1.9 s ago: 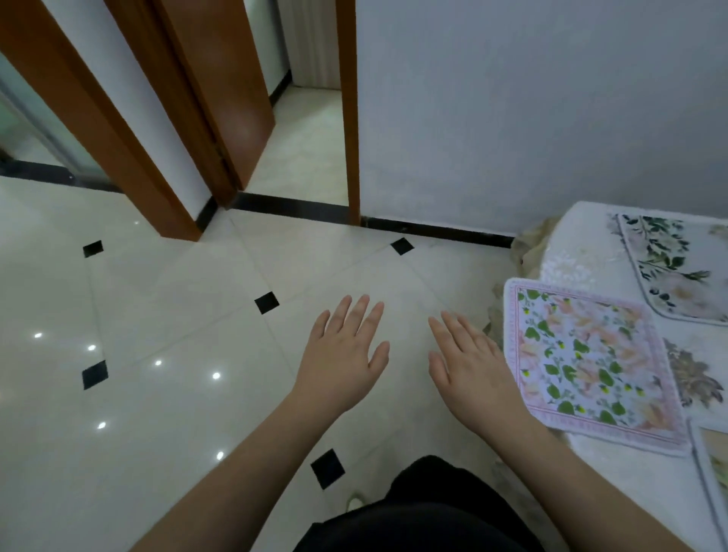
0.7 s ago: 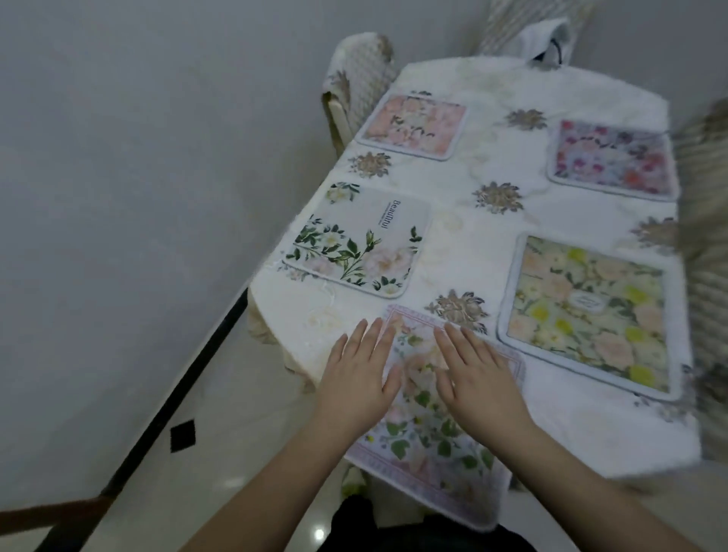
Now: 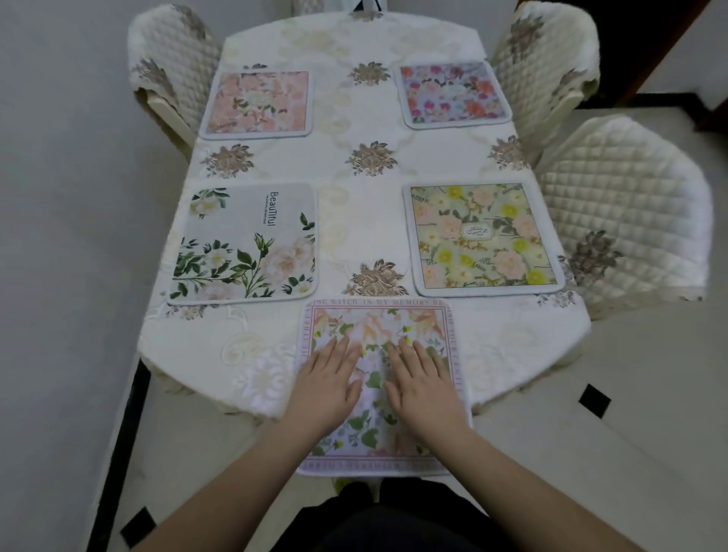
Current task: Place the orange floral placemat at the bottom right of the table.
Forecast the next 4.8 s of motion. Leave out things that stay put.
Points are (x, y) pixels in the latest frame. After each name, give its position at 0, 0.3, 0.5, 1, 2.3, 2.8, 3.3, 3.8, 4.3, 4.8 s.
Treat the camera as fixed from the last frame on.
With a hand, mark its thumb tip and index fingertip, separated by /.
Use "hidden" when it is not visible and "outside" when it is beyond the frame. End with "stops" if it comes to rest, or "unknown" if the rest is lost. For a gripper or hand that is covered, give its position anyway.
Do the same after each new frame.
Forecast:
orange floral placemat with green leaves and pink border: (377, 381) (377, 381) (377, 381) (377, 381) (498, 464) outside outside hidden hidden outside
left hand: (359, 378)/(354, 347) (343, 387)/(345, 355) (341, 389)/(342, 356) (306, 373)/(301, 347) (417, 419)/(417, 361) outside outside outside outside outside
right hand: (389, 386)/(396, 360) (410, 391)/(412, 364) (423, 386)/(429, 350) (431, 381)/(457, 348) (588, 497)/(626, 448) outside unknown

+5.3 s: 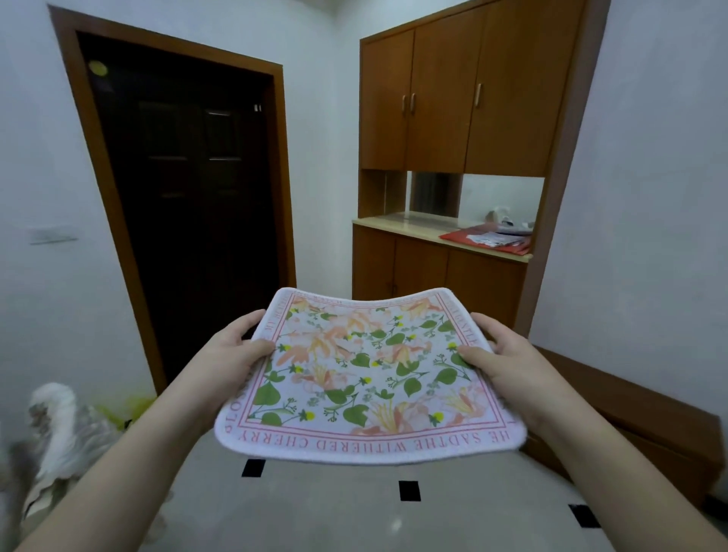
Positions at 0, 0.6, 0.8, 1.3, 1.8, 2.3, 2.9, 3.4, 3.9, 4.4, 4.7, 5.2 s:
orange floral placemat with green leaves and pink border: (367, 370) (358, 305) (351, 286) (277, 273) (218, 263) (197, 249) (124, 245) (65, 250) (0, 260) outside outside outside
left hand: (281, 340)/(278, 308) (304, 282)/(296, 264) (303, 267)/(295, 250) (229, 262)/(223, 248) (167, 253)/(161, 243) (154, 242)/(144, 234) (77, 237)/(63, 228) (10, 246)/outside outside outside outside outside
right hand: (458, 343)/(461, 316) (412, 282)/(414, 266) (400, 263)/(399, 248) (318, 251)/(315, 238) (255, 239)/(254, 229) (229, 229)/(229, 221) (158, 225)/(156, 217) (99, 228)/(94, 220) (34, 237)/(26, 230) outside outside outside

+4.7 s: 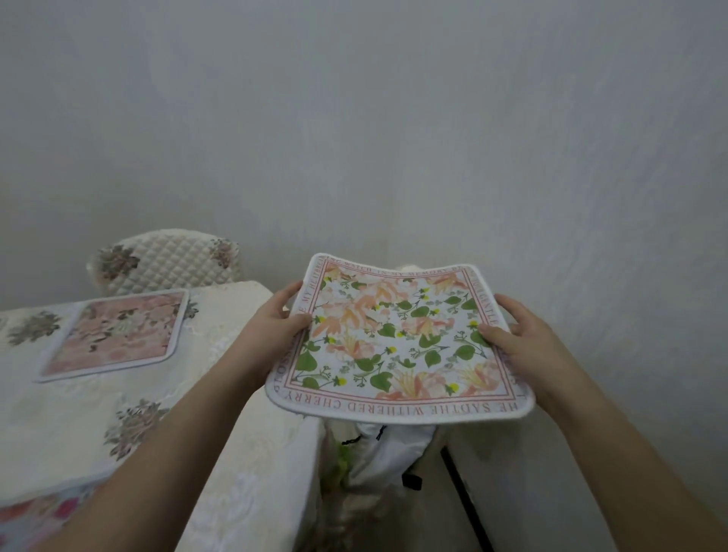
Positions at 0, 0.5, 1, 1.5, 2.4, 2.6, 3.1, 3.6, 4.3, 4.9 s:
orange floral placemat with green leaves and pink border: (396, 336) (336, 300) (300, 308) (256, 367) (248, 389) (248, 390) stops
left hand: (310, 318)/(309, 285) (268, 300)/(258, 274) (244, 332)/(232, 325) (211, 423)/(202, 421) (230, 452)/(235, 454) (228, 454)/(222, 461) (202, 458)/(217, 469) (196, 413)/(176, 413) (206, 419)/(177, 417) (207, 415)/(178, 411)
right hand: (478, 326)/(484, 297) (393, 286)/(395, 265) (339, 284)/(336, 279) (291, 328)/(284, 325) (253, 338)/(248, 337) (252, 341)/(247, 339) (248, 334)/(242, 337) (198, 402)/(177, 398) (195, 409)/(176, 405) (192, 385)/(179, 370)

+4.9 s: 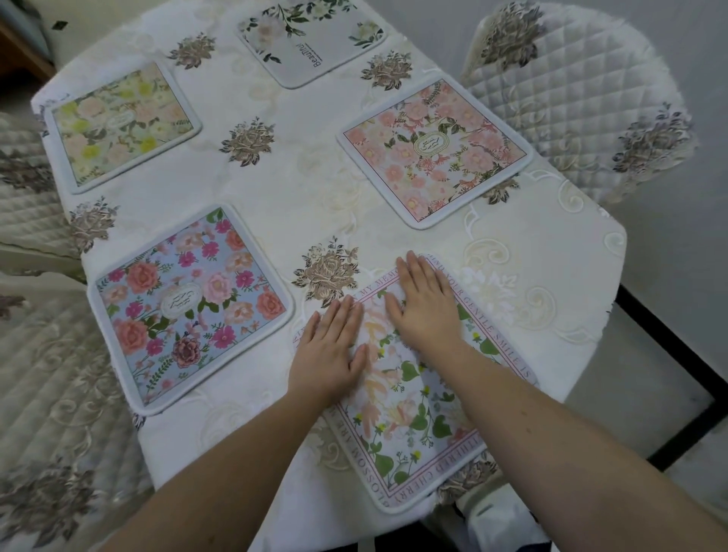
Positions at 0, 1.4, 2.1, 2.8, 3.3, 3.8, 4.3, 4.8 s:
left hand: (364, 342)/(355, 303) (359, 342)/(357, 303) (352, 336)/(356, 304) (357, 340)/(357, 304) (394, 406)/(409, 368) (364, 387)/(379, 349) (316, 343)/(327, 308) (349, 431)/(368, 382)
right hand: (391, 292)/(404, 258) (468, 357)/(491, 322) (382, 390)/(405, 357) (455, 414)/(487, 385) (402, 417)/(428, 396) (398, 416)/(427, 391) (397, 418)/(426, 391) (387, 509)/(420, 469)

